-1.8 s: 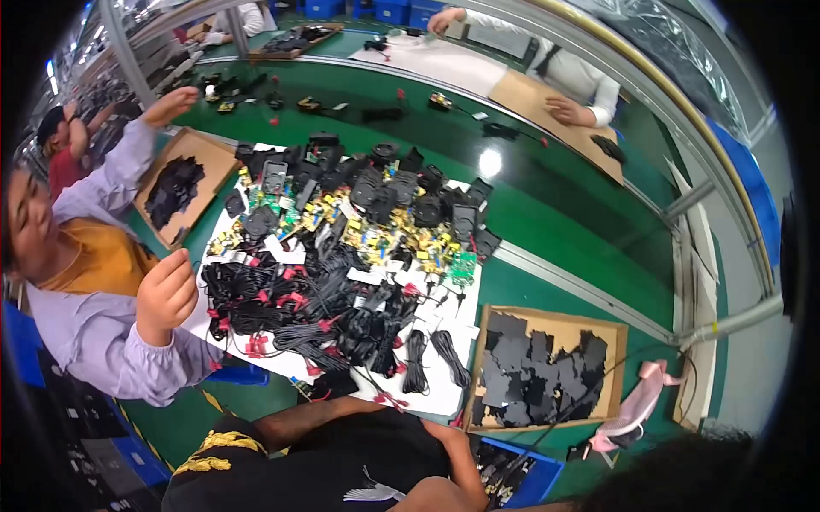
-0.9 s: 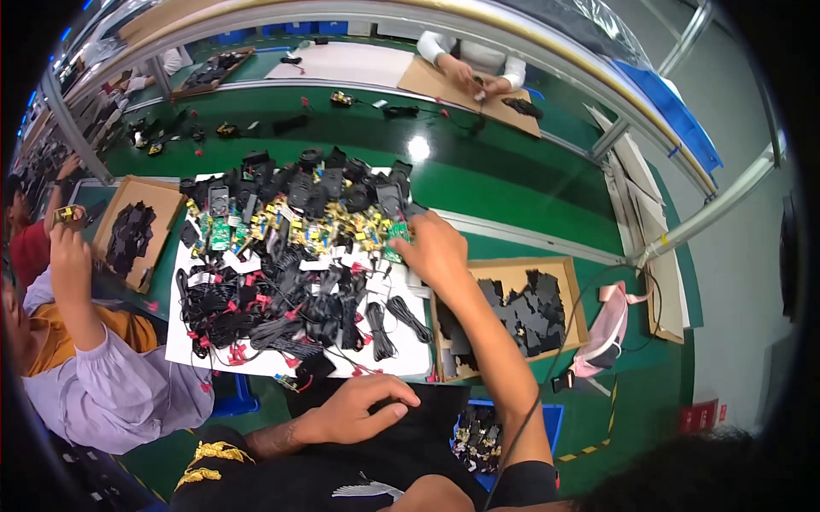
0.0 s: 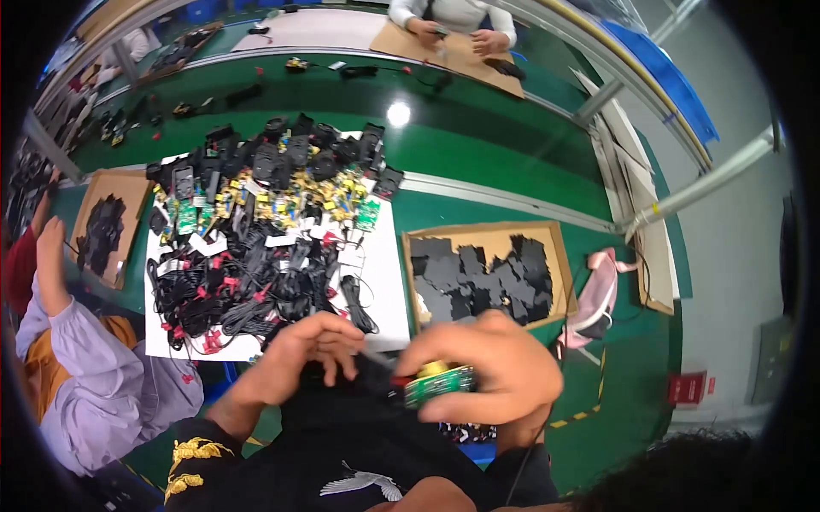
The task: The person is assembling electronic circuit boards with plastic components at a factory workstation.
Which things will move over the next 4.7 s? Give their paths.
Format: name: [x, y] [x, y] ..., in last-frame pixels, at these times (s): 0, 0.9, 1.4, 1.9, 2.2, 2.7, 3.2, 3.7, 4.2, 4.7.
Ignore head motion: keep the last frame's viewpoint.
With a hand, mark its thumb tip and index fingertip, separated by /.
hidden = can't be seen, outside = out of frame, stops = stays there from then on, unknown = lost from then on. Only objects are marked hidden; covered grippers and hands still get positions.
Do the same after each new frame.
circuit board with black housing and cable: [437, 383] [333, 340] [343, 279] [353, 283] [360, 284] [360, 291] [365, 296] [364, 307] [356, 306] [336, 311]
black plastic insulating sheet: hidden hidden [395, 325] [348, 337] [349, 338] hidden hidden hidden hidden hidden
left hand: [310, 352]/[358, 340] [343, 376]/[351, 364] [361, 354]/[356, 304] [365, 370]/[361, 310] [368, 367]/[364, 311] [360, 350]/[363, 317] [354, 341]/[367, 330] [360, 362]/[371, 338] [353, 357]/[365, 334] [340, 359]/[354, 337]
right hand: [426, 422]/[408, 362] [464, 263]/[473, 242] [414, 317]/[424, 306] [363, 336]/[361, 328] [366, 335]/[365, 329] [363, 339]/[359, 332] [366, 350]/[359, 342] [373, 352]/[355, 349] [370, 351]/[349, 342] [363, 364]/[342, 347]

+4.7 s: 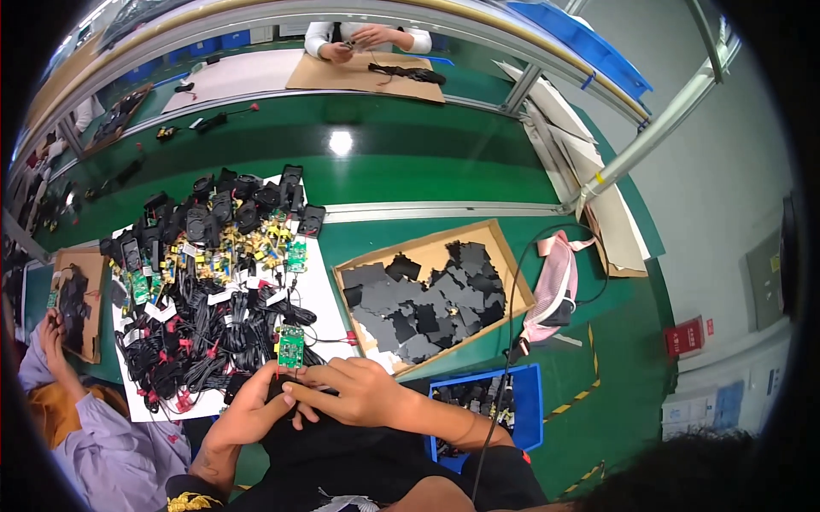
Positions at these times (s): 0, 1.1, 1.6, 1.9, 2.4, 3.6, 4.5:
circuit board with black housing and cable: [291, 349] [282, 373] [278, 369] [268, 394] [268, 389] [280, 340] [288, 339]
left hand: [296, 395]/[305, 372] [256, 379]/[261, 357] [255, 378]/[253, 354] [263, 382]/[247, 381] [278, 383]/[250, 372] [302, 396]/[285, 358] [306, 397]/[294, 364]
right hand: [317, 397]/[289, 383] [303, 394]/[286, 373] [287, 385]/[274, 352] [274, 407]/[265, 376] [278, 401]/[267, 375] [295, 380]/[282, 361] [303, 377]/[299, 369]

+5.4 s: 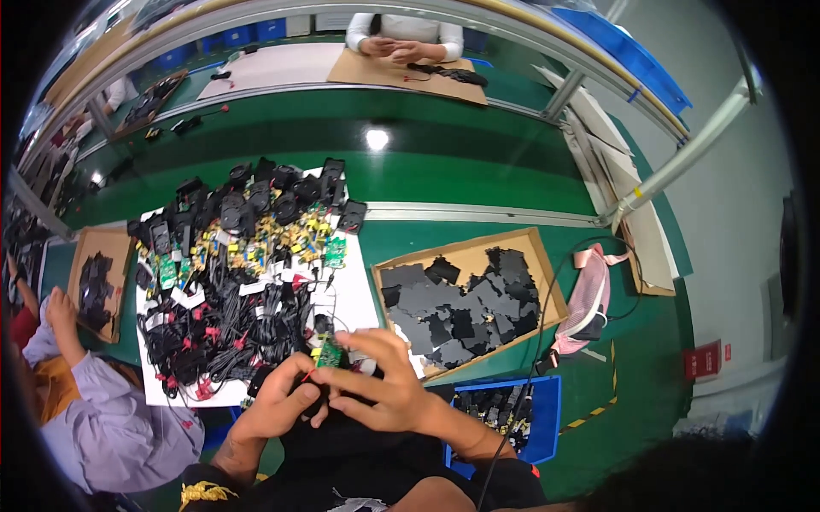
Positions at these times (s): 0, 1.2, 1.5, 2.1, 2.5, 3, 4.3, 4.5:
circuit board with black housing and cable: [328, 353] [350, 359] [334, 339] [339, 340] [342, 342] [356, 369] [363, 389] [362, 391]
left hand: [315, 386]/[317, 380] [340, 402]/[334, 371] [346, 400]/[329, 357] [350, 403]/[332, 359] [343, 386]/[335, 368] [339, 392]/[343, 385] [336, 387]/[347, 386] [329, 384]/[338, 377]
right hand: [338, 396]/[322, 367] [343, 368]/[337, 350] [342, 373]/[337, 359] [349, 386]/[345, 375] [353, 379]/[335, 367] [357, 376]/[344, 350] [355, 396]/[347, 380] [349, 403]/[345, 381]

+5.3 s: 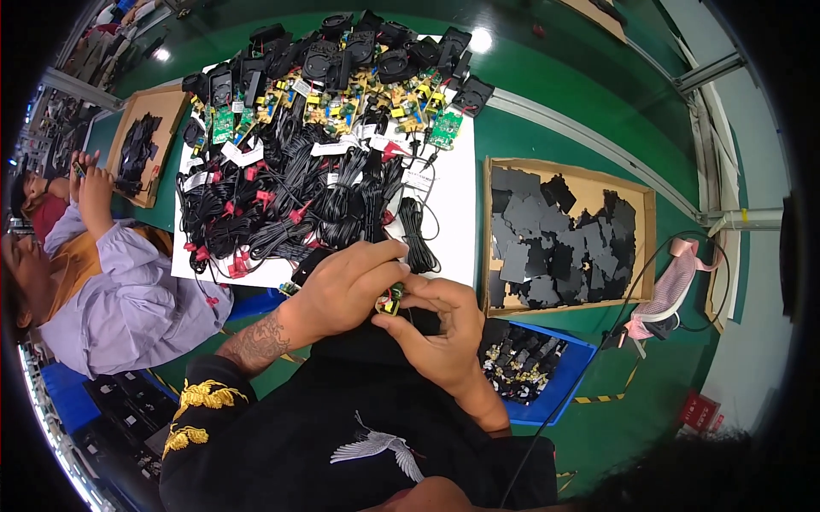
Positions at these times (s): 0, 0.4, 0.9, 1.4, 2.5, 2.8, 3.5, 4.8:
left hand: [390, 286]/[399, 265] [394, 292]/[397, 272] [397, 295]/[397, 267] [396, 300]/[392, 290] [404, 304]/[405, 275] [402, 310]/[404, 280] [403, 314]/[403, 280] [411, 321]/[400, 274]
right hand: [381, 319]/[415, 284] [381, 318]/[400, 289] [384, 320]/[395, 297] [385, 330]/[395, 296] [388, 318]/[405, 295] [394, 318]/[409, 293] [398, 320]/[407, 296] [389, 374]/[392, 301]

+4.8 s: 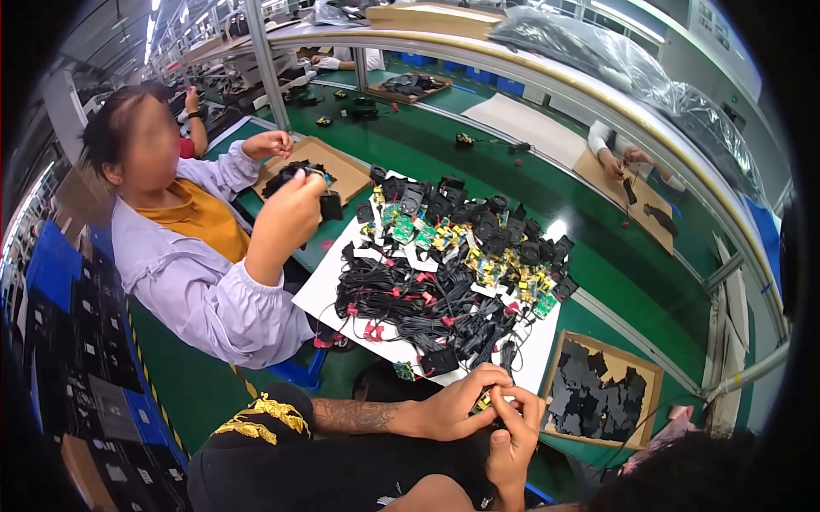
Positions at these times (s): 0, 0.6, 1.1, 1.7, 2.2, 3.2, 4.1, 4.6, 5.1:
circuit board with black housing and cable: [484, 401] [583, 390] [706, 329] [557, 200] [553, 188] stops
circuit board with black housing and cable: hidden hidden hidden hidden hidden [500, 357] [486, 311] [519, 314] [529, 324]
black plastic insulating sheet: hidden hidden hidden hidden hidden hidden hidden [569, 370] [525, 350]
left hand: [495, 413]/[507, 378] [537, 400]/[548, 369] [643, 342]/[649, 317] [555, 197]/[542, 193] [540, 275]/[524, 268] [525, 362]/[511, 297] [473, 348]/[489, 333] [503, 353]/[520, 333] [506, 383]/[533, 342]
right hand: [495, 427]/[496, 392] [516, 400]/[517, 378] [607, 388]/[617, 349] [584, 405]/[590, 394] [561, 393]/[564, 382] [473, 394]/[492, 352] [564, 383]/[580, 366] [574, 378]/[585, 351] [530, 363]/[543, 353]

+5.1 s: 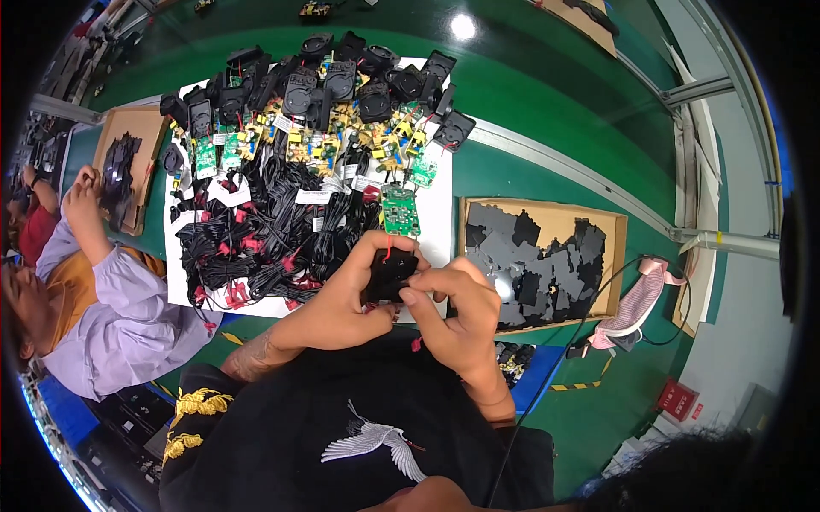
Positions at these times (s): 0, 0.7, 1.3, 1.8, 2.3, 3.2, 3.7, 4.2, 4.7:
circuit board with black housing and cable: [400, 216] [414, 221] [412, 225] [427, 261] [437, 303] [395, 289] [401, 293] [400, 307] [394, 310]
left hand: [393, 310]/[412, 245] [388, 311]/[421, 252] [404, 286]/[414, 257] [402, 298]/[420, 291] [400, 301]/[412, 300] [391, 280]/[398, 259] [403, 292]/[403, 257] [406, 293]/[398, 269] [413, 303]/[384, 290]
right hand: [412, 287]/[422, 274] [407, 292]/[415, 286] [416, 282]/[413, 270] [429, 294]/[423, 244] [424, 313]/[417, 291] [384, 310]/[403, 287] [387, 318]/[412, 282] [386, 323]/[400, 293] [382, 330]/[399, 286]

